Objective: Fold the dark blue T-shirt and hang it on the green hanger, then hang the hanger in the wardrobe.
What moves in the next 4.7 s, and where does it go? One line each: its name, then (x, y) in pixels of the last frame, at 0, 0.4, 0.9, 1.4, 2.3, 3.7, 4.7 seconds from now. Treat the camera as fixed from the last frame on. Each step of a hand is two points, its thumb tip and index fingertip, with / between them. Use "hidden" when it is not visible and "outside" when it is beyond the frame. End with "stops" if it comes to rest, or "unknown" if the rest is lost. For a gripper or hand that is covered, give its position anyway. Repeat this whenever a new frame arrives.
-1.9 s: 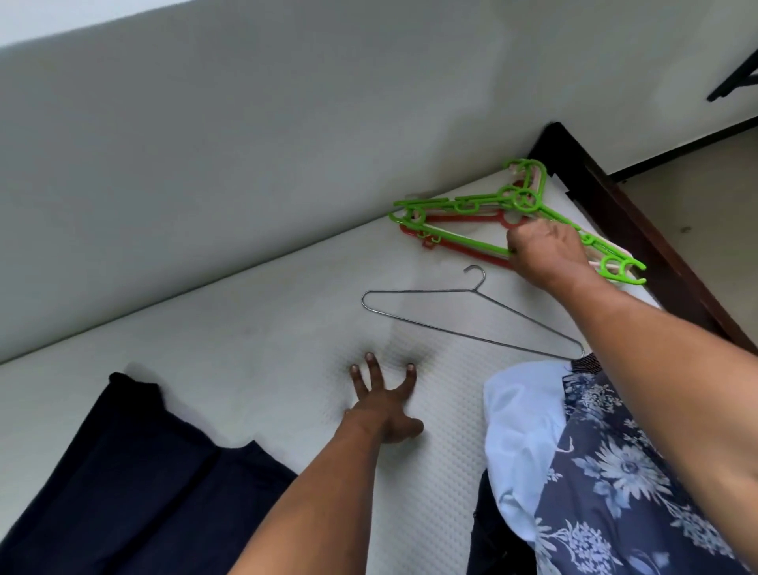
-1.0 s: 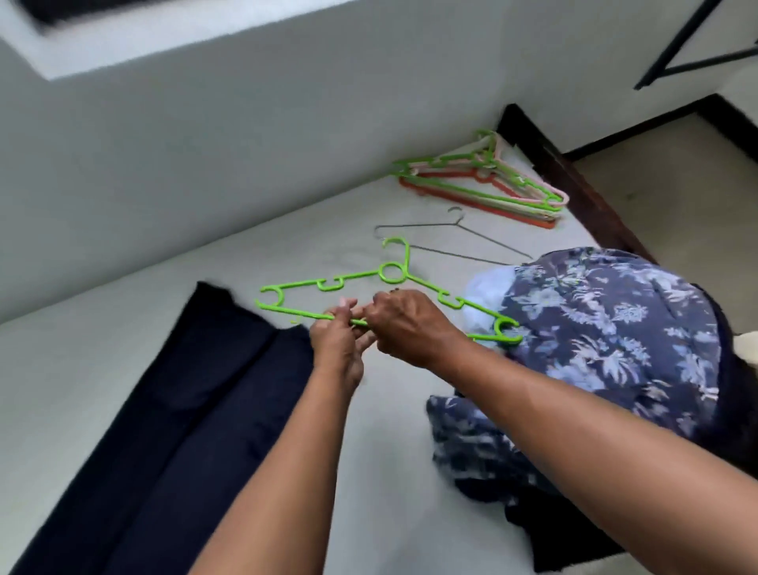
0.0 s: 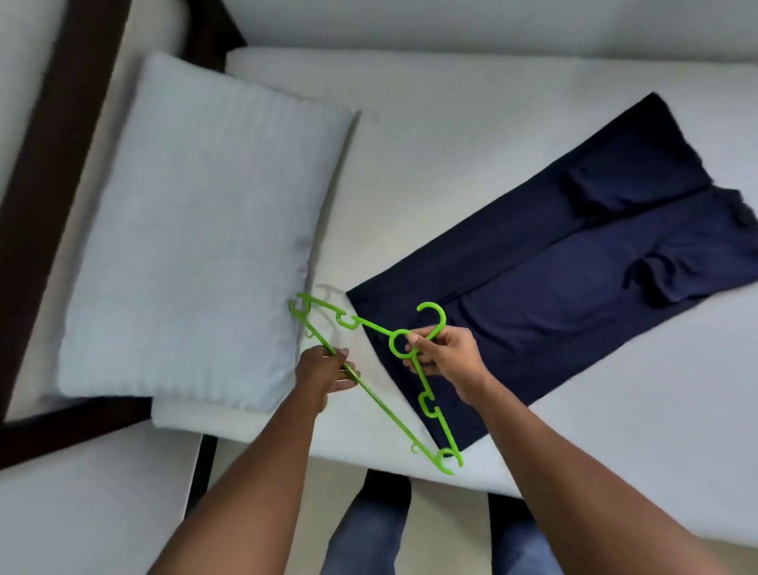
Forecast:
green plastic hanger: (391, 350) (398, 352) (405, 350) (436, 341) (410, 358) (500, 310) (493, 317)
dark blue T-shirt: (563, 267) (563, 267) (551, 271) (562, 269) (555, 270) (561, 265) (597, 247)
left hand: (347, 356)/(346, 360) (344, 325)/(353, 322) (362, 317)/(363, 317) (367, 316)/(371, 314) (369, 350)/(370, 347) (403, 321)/(398, 314) (447, 248)/(493, 263)
right hand: (411, 341)/(410, 344) (417, 345)/(417, 349) (423, 341)/(421, 347) (457, 332)/(455, 339) (430, 352)/(427, 355) (516, 309)/(518, 310) (493, 336)/(499, 322)

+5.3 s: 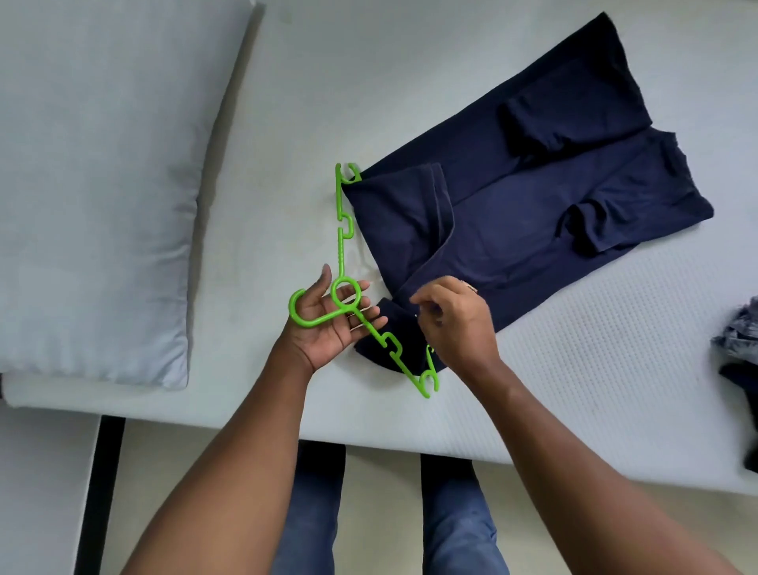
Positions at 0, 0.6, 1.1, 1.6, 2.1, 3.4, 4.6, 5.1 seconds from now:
green plastic hanger: (353, 292) (354, 289) (370, 288) (397, 260) (407, 264) (417, 237) (524, 193) (531, 188)
dark blue T-shirt: (527, 202) (516, 206) (527, 198) (532, 191) (539, 194) (548, 164) (569, 160) (597, 146)
left hand: (332, 267)/(370, 290) (355, 272)/(374, 288) (368, 270)/(389, 279) (404, 239)/(395, 262) (413, 243)/(425, 239) (420, 197)/(452, 211) (524, 145)/(529, 171) (530, 143)/(542, 167)
right hand: (428, 306)/(417, 296) (457, 313)/(440, 314) (448, 285)/(477, 304) (527, 266)/(530, 254) (530, 223)/(526, 236) (466, 190)/(467, 188) (621, 186)/(623, 215) (645, 173)/(604, 183)

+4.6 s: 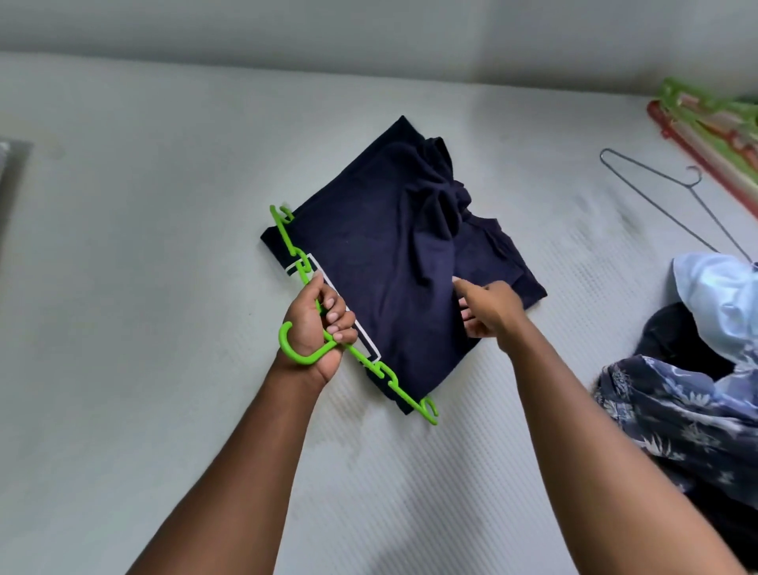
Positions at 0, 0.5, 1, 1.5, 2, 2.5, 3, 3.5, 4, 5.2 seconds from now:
dark blue T-shirt: (397, 261) (402, 259) (405, 261) (411, 260) (411, 259) (407, 263) (407, 259) (412, 259) stops
left hand: (322, 272)/(324, 306) (329, 269)/(339, 299) (328, 270)/(342, 300) (326, 272)/(344, 300) (327, 271)/(346, 299) (326, 272)/(347, 298) (328, 272)/(349, 299) (326, 274)/(348, 298) (326, 276)/(348, 298) (321, 279)/(341, 299)
right hand: (450, 283)/(459, 310) (458, 275)/(430, 284) (421, 274)/(413, 278) (500, 273)/(552, 261) (514, 290)/(541, 306) (583, 281)/(562, 288) (546, 299)/(540, 287) (564, 269)/(548, 309) (538, 283)/(551, 282) (580, 284)/(575, 282)

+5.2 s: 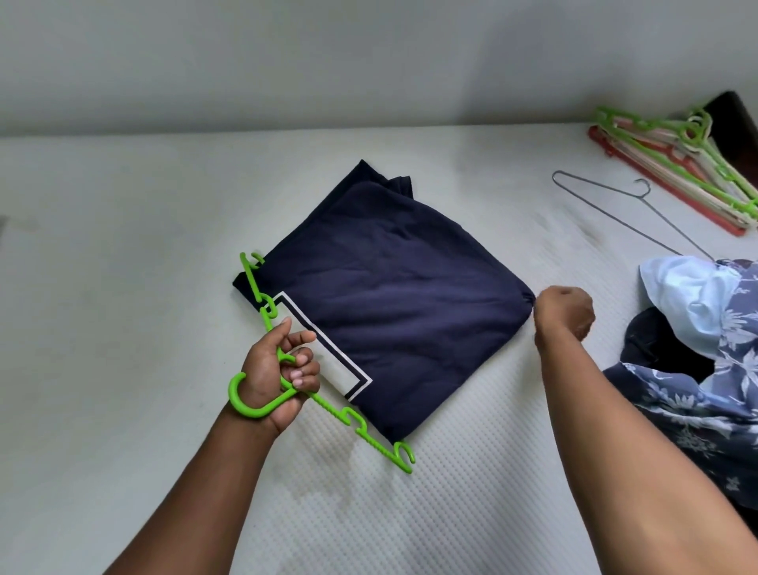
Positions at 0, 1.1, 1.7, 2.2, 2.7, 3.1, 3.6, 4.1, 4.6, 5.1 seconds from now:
green plastic hanger: (291, 362) (292, 368) (267, 396) (256, 421) (369, 258) hidden hidden hidden hidden hidden
dark blue T-shirt: (385, 294) (372, 289) (380, 290) (374, 299) (336, 218) hidden hidden hidden hidden hidden
left hand: (292, 318)/(313, 336) (279, 321)/(299, 349) (220, 413)/(236, 416) (206, 483)/(227, 485) (120, 424)/(154, 431) unknown
right hand: (552, 299)/(548, 297) (399, 207)/(387, 196) (241, 451)/(269, 372) (271, 456)/(258, 402) (361, 253)/(371, 274) unknown

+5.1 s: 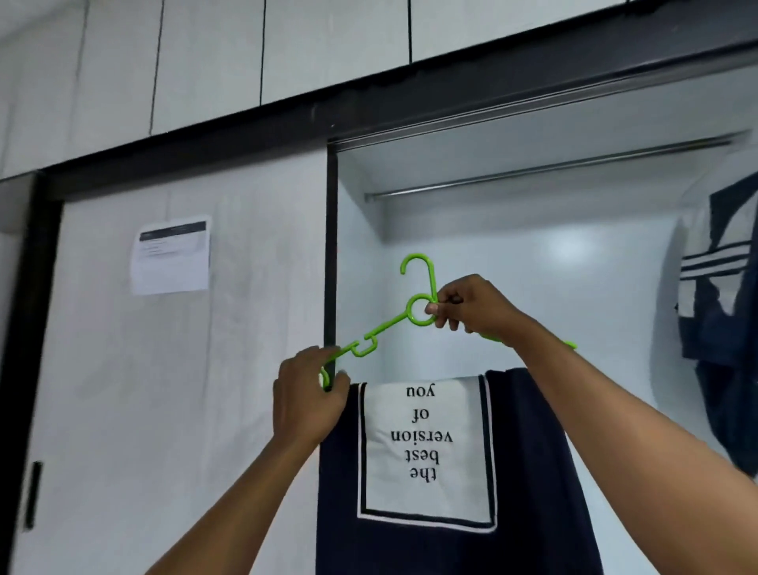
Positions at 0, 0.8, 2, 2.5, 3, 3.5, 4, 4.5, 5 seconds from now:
green plastic hanger: (422, 318) (438, 299) (390, 225) (382, 222) (366, 234) (389, 249) (389, 249) (389, 249) hidden
dark blue T-shirt: (450, 480) (467, 383) (403, 296) (393, 293) (368, 304) (375, 310) (388, 311) (389, 321) hidden
left hand: (341, 374)/(342, 352) (437, 313)/(431, 300) (387, 240)/(398, 246) (386, 235)/(390, 241) (368, 260)/(362, 252) (361, 294)/(353, 272) (363, 338)/(370, 313) (254, 432)/(265, 406) outside
right hand: (428, 309)/(443, 321) (448, 294)/(442, 294) (389, 206)/(392, 205) (382, 206)/(382, 207) (363, 213)/(363, 213) (392, 271)/(386, 270) (393, 324)/(397, 312) (290, 405)/(295, 381) outside

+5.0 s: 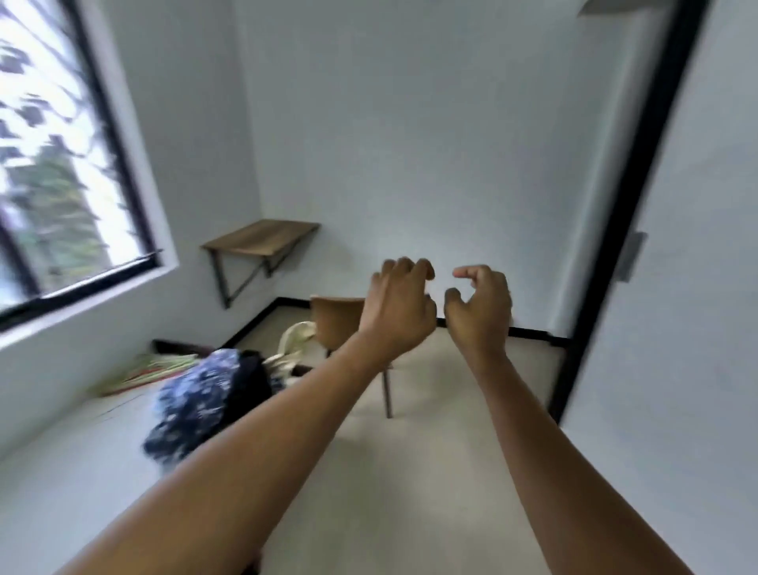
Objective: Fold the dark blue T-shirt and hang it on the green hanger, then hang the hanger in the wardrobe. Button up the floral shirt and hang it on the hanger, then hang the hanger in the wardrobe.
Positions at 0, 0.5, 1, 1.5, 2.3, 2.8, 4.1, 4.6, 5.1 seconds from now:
blue floral shirt: (195, 397) (195, 397) (195, 397) (195, 397) (205, 389) (190, 381) (143, 345) (131, 327) (132, 344)
left hand: (424, 298)/(429, 278) (253, 406)/(249, 391) (185, 403)/(187, 397) (174, 375)/(171, 375) (161, 363)/(154, 362) (139, 349)/(134, 347) (85, 279)/(94, 280) (46, 248)/(44, 247) (78, 241)/(83, 241)
right hand: (454, 295)/(456, 275) (272, 408)/(270, 397) (237, 411)/(234, 406) (205, 379)/(204, 378) (200, 378)/(198, 378) (180, 332)/(178, 325) (154, 301)/(151, 288) (125, 287)/(123, 296) (78, 265)/(87, 269)

